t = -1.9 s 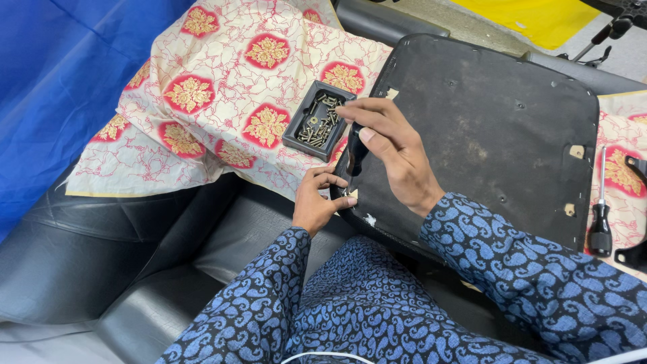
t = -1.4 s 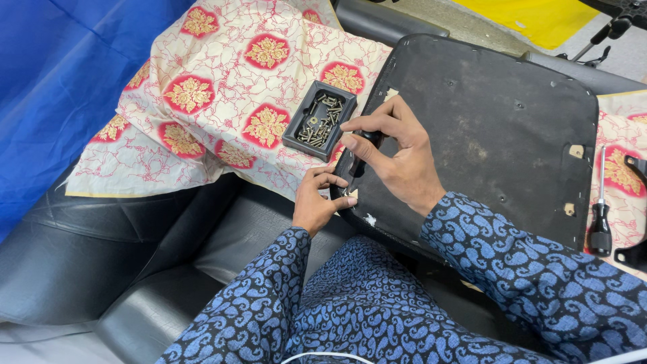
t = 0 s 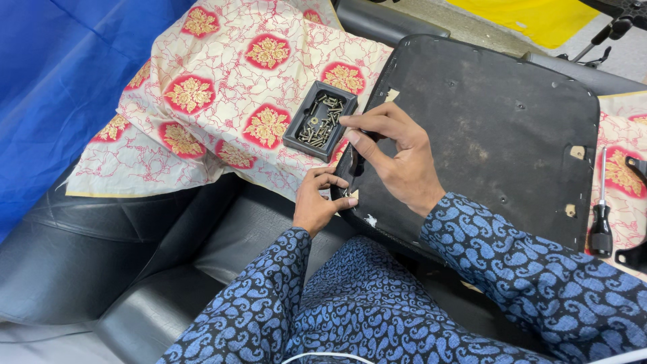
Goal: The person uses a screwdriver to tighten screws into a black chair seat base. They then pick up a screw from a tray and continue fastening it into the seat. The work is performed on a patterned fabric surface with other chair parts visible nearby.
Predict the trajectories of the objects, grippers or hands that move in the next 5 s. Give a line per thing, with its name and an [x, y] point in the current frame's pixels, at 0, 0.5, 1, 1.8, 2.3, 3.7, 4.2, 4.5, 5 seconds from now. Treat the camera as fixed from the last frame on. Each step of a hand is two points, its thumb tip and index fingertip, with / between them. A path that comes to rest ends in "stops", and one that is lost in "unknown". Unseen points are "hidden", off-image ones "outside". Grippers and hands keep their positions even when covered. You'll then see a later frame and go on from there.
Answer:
right hand: [352, 139]/[346, 120] [367, 132]/[349, 106] [362, 132]/[348, 116] [373, 135]/[350, 115] [350, 140]/[345, 124] [351, 141]/[344, 119] [360, 136]/[345, 108] [353, 141]/[348, 123] [356, 141]/[349, 118]

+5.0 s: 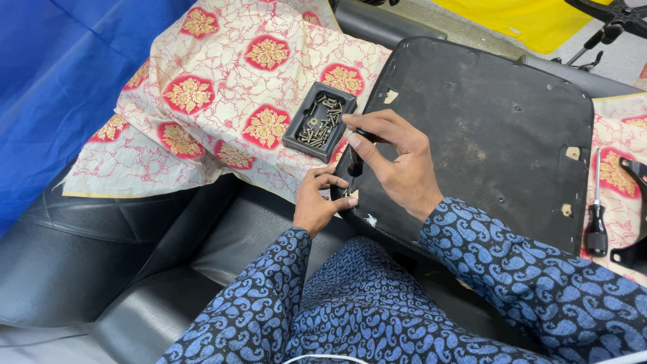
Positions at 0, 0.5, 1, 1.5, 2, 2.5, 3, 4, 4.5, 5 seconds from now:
black-handled screwdriver: [357, 158] [357, 155] [359, 154] [363, 159] [362, 157] [369, 162] [466, 133] [636, 249] [634, 242] [625, 233]
metal screw: [347, 194] [347, 194] [347, 194] [348, 195] [347, 195] [346, 195] [348, 200] [351, 211] stops
left hand: [355, 204]/[344, 187] [354, 204]/[344, 186] [355, 204]/[345, 186] [355, 205]/[345, 187] [354, 204]/[344, 187] [354, 204]/[344, 186] [359, 192]/[348, 181] [429, 211]/[429, 198] [435, 206]/[434, 193] [376, 163]/[371, 148]
right hand: [355, 141]/[348, 118] [361, 137]/[351, 105] [363, 141]/[351, 115] [357, 140]/[353, 124] [362, 142]/[356, 113] [358, 141]/[362, 125] [513, 120]/[515, 118] [619, 266]/[642, 269] [627, 257]/[633, 256] [461, 143]/[462, 139]

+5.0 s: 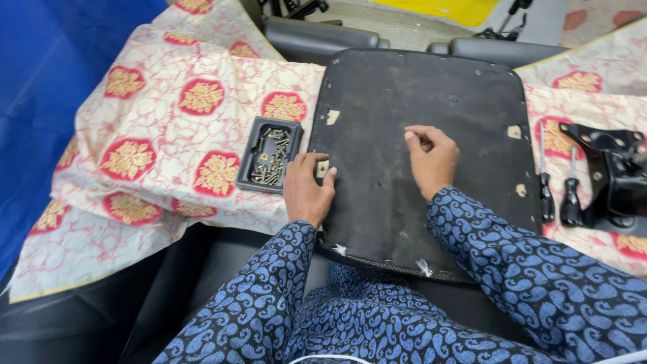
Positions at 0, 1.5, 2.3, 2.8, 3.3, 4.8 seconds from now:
metal screw: hidden hidden hidden hidden [263, 152] [327, 154]
left hand: [332, 171]/[324, 158] [273, 174]/[261, 158] [275, 177]/[264, 160] [274, 176]/[263, 160] [275, 175]/[263, 158] [331, 162]/[327, 156]
right hand: [410, 134]/[410, 129] [288, 149]/[280, 139] [279, 143]/[277, 130] [274, 147]/[275, 139] [265, 151]/[266, 144] [333, 155]/[334, 149]

